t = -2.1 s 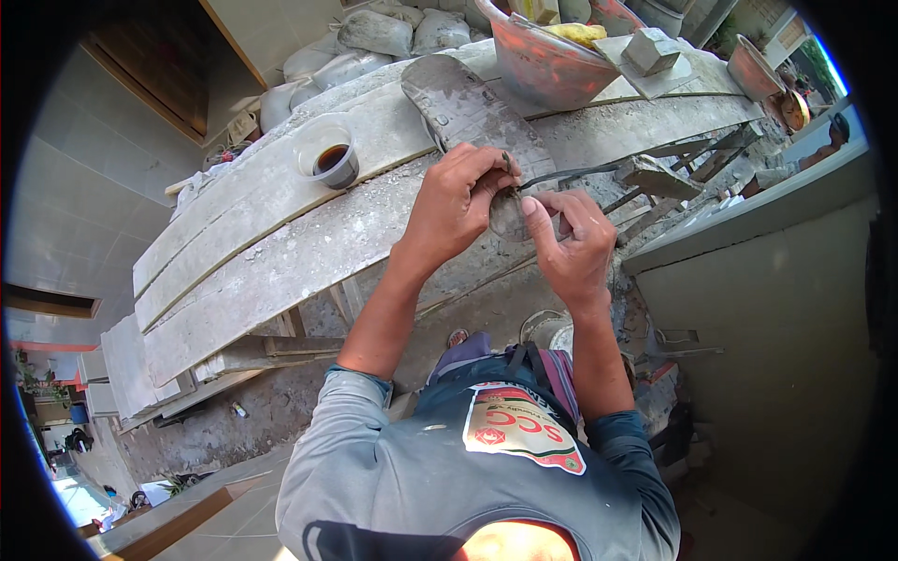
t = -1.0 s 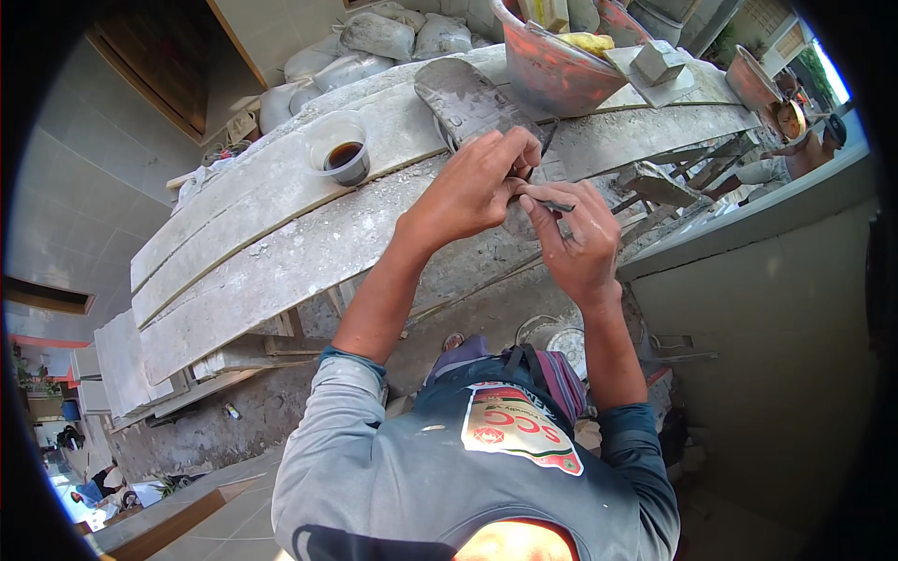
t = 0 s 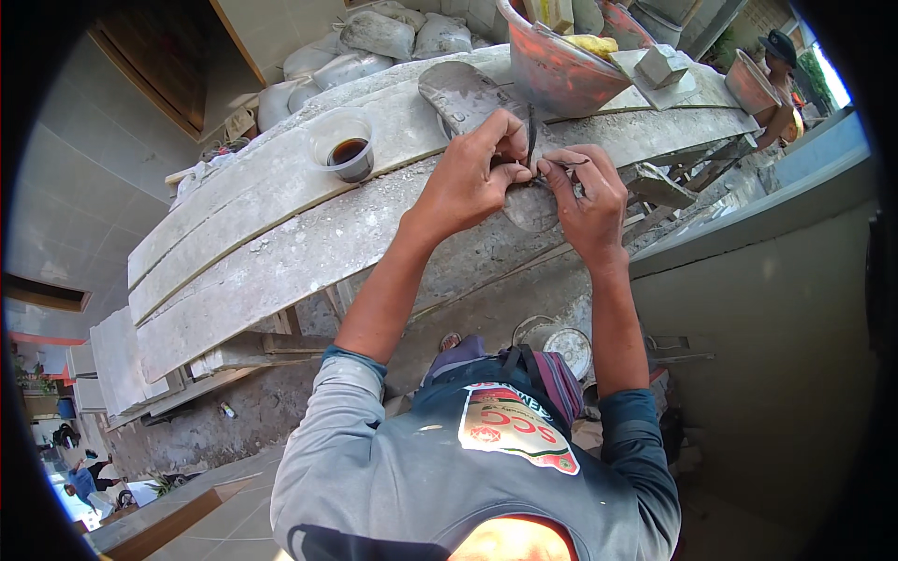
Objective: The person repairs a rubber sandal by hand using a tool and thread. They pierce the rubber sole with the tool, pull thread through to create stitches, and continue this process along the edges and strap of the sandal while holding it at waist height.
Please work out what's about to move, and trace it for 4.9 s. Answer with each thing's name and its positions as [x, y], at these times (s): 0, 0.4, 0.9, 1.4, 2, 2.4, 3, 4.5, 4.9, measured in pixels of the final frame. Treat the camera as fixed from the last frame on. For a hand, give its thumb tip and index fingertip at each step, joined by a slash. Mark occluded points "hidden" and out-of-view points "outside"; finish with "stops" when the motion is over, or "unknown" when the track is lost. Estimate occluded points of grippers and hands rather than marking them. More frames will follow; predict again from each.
thin black rubber strip: [537, 171] [539, 170] [534, 175] [534, 173] [538, 188] [535, 186] [536, 197] [520, 179] [524, 175]
left hand: [516, 168]/[516, 144] [526, 170]/[525, 142] [518, 167]/[518, 149] [507, 164]/[501, 154] [513, 162]/[531, 149] [504, 165]/[507, 151] [499, 196]/[507, 197] [506, 177]/[497, 121] [504, 173]/[514, 118]
right hand: [548, 162]/[553, 155] [549, 172]/[555, 165] [542, 180]/[549, 167] [548, 168]/[550, 160] [546, 191]/[547, 182] [537, 187]/[545, 181] [531, 186]/[541, 178] [530, 167]/[534, 160] [549, 157]/[555, 150]

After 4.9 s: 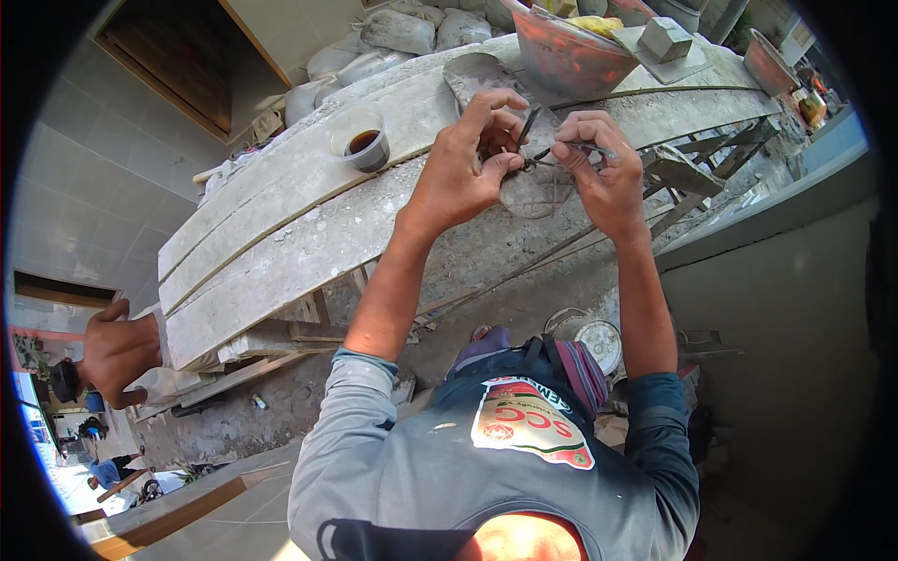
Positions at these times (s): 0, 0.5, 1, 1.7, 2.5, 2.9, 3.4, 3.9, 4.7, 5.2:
dusty grey rubber sandal: [515, 121] [517, 121] [523, 99] [507, 70] [512, 103] [520, 104] [519, 108] [516, 112] [524, 116] [522, 120]
thin black rubber strip: [535, 157] [545, 169] [539, 109] [564, 51] [548, 114] [556, 135] [560, 136] [557, 136] [559, 130] [558, 152]
left hand: [515, 156]/[519, 100] [525, 160]/[523, 124] [522, 101]/[502, 62] [535, 42]/outside [540, 118]/[534, 80] [537, 121]/[531, 94] [539, 128]/[531, 103] [541, 131]/[531, 103] [539, 142]/[536, 117] [540, 142]/[540, 110]
right hand: [558, 138]/[563, 130] [571, 166]/[572, 156] [565, 101]/[563, 96] [578, 50]/[571, 48] [559, 124]/[565, 126] [572, 150]/[575, 149] [581, 133]/[588, 134] [566, 118]/[575, 115] [571, 118]/[563, 111] [575, 130]/[578, 130]

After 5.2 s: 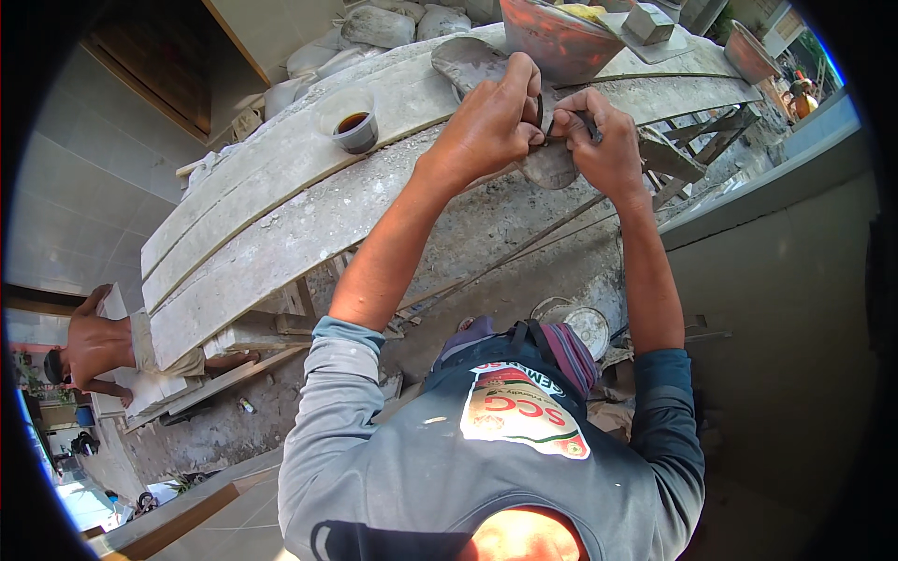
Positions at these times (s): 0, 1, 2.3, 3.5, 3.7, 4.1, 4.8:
thin black rubber strip: [546, 132] [547, 140] [540, 157] [533, 146] [534, 147] [536, 138] [542, 133]
left hand: [528, 122]/[528, 91] [531, 120]/[532, 92] [525, 162]/[513, 173] [526, 109]/[513, 104] [523, 105]/[513, 95] [527, 106]/[515, 93] [535, 141]/[519, 109]
right hand: [562, 111]/[565, 111] [563, 135]/[562, 127] [561, 158]/[562, 144] [546, 147]/[551, 137] [549, 144]/[552, 136] [553, 131]/[556, 122] [553, 127]/[549, 121]

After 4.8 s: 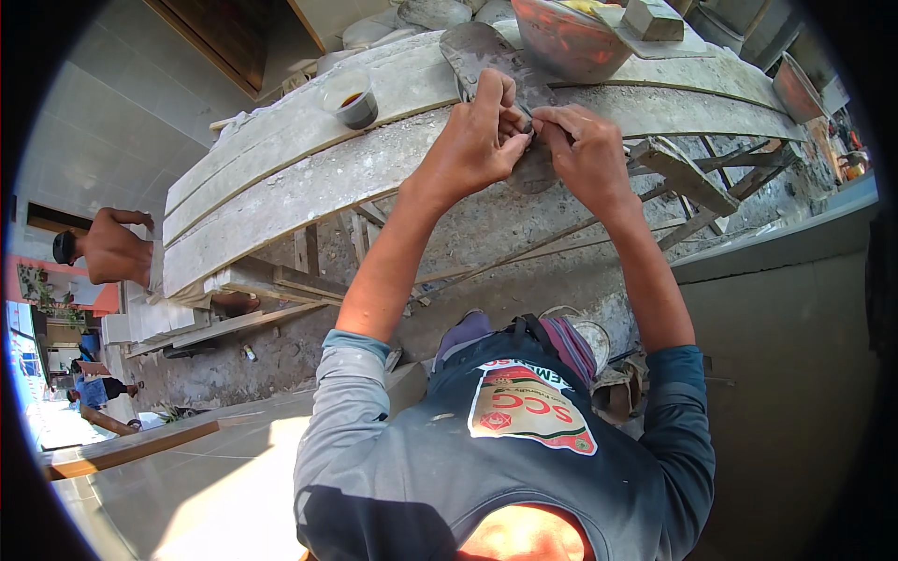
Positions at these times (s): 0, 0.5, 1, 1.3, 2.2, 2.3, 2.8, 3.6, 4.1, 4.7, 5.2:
dusty grey rubber sandal: [505, 93] [507, 94] [502, 95] [504, 99] [502, 110] [500, 111] [513, 76] [534, 66] [542, 81] [546, 152] [535, 195]
thin black rubber strip: [532, 126] [535, 131] [533, 138] [526, 148] [510, 146] [507, 145] [528, 67] hidden hidden [537, 155] [541, 230]
left hand: [524, 134]/[504, 99] [524, 140]/[526, 126] [517, 147]/[522, 136] [499, 166]/[507, 157] [484, 148]/[493, 140] [472, 144]/[486, 139] [476, 22]/[487, 38] outside outside/[469, 1] [464, 143]/[456, 149] [502, 201]/[495, 201]
right hand: [545, 121]/[543, 115] [535, 121]/[533, 131] [547, 127]/[541, 120] [559, 119]/[549, 107] [532, 129]/[547, 129] [536, 134]/[545, 132] [550, 45]/[555, 58] [549, 64]/[576, 58] [559, 63]/[526, 73] [561, 208]/[559, 181] [572, 229]/[569, 215]

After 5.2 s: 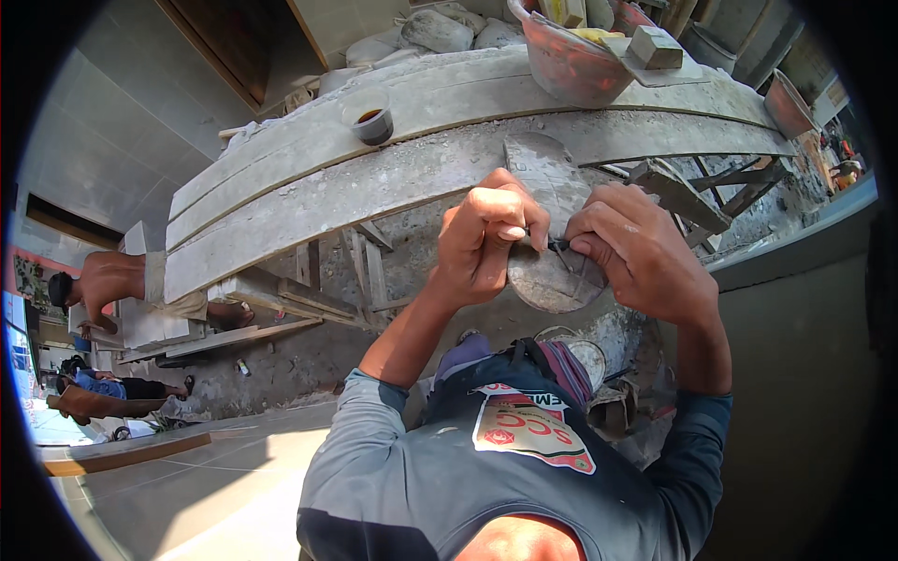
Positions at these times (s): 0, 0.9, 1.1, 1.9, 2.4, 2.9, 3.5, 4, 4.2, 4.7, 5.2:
dusty grey rubber sandal: [551, 213] [536, 227] [541, 229] [543, 202] [530, 213] [536, 212] [557, 198] [569, 193] [566, 196] [555, 191] [557, 194]
thin black rubber strip: [557, 245] [534, 266] [537, 272] [550, 232] [545, 247] [553, 217] [589, 211] [608, 233] [604, 227] [594, 215] [589, 236]
left hand: [524, 218]/[518, 218] [486, 281]/[499, 253] [478, 273]/[501, 257] [517, 223]/[524, 197] [520, 214]/[494, 149] [540, 220]/[549, 212] [541, 241]/[568, 210] [565, 233]/[581, 217] [568, 239]/[586, 224] [544, 244]/[576, 220] [555, 230]/[570, 217]
right hand: [583, 245]/[581, 232] [590, 291]/[588, 281] [589, 291]/[587, 283] [596, 228]/[598, 231] [583, 216]/[595, 211] [556, 188]/[575, 177] [598, 168]/[618, 162] [619, 264]/[638, 250] [600, 220]/[611, 212] [597, 179]/[606, 176] [608, 197]/[613, 200]

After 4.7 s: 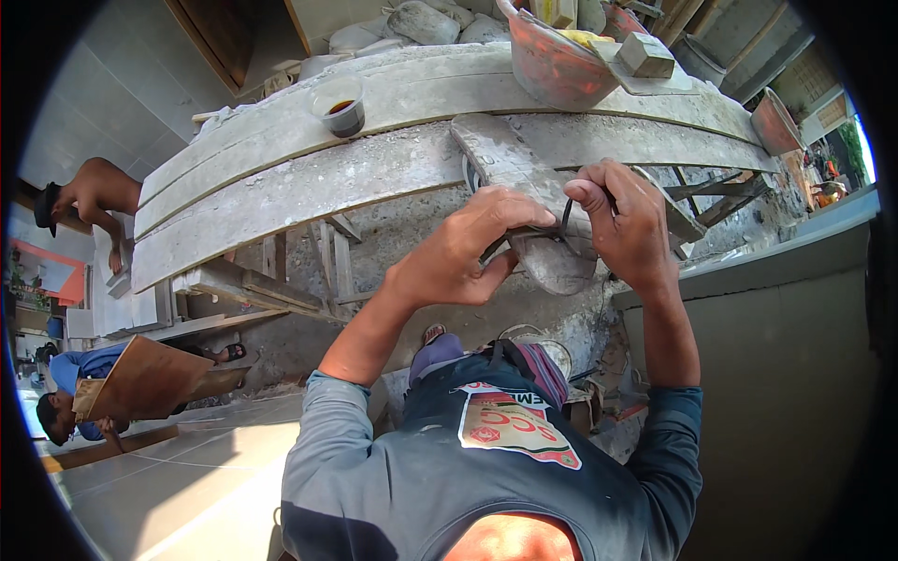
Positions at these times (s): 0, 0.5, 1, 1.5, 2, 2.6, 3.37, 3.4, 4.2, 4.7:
dusty grey rubber sandal: [525, 194] [527, 196] [533, 199] [538, 195] [534, 192] [540, 188] [484, 87] [480, 84] [469, 87] [478, 81]
thin black rubber strip: [564, 220] [558, 241] [558, 249] [548, 257] [546, 249] [561, 220] hidden hidden hidden hidden
left hand: [510, 248]/[545, 226] [522, 233]/[539, 221] [540, 238]/[545, 229] [519, 238]/[543, 225] [519, 235]/[539, 228] [559, 220]/[565, 210] [516, 109]/[515, 95] [513, 109]/[510, 93] [512, 114]/[520, 106] [534, 102]/[533, 92]
right hand: [569, 183]/[580, 181] [580, 203]/[585, 206] [584, 218]/[584, 221] [546, 274]/[560, 252] [558, 259]/[565, 256] [574, 235]/[581, 234] [526, 122]/[528, 118] [526, 124]/[527, 119] [527, 99]/[533, 87] [541, 86]/[547, 67]

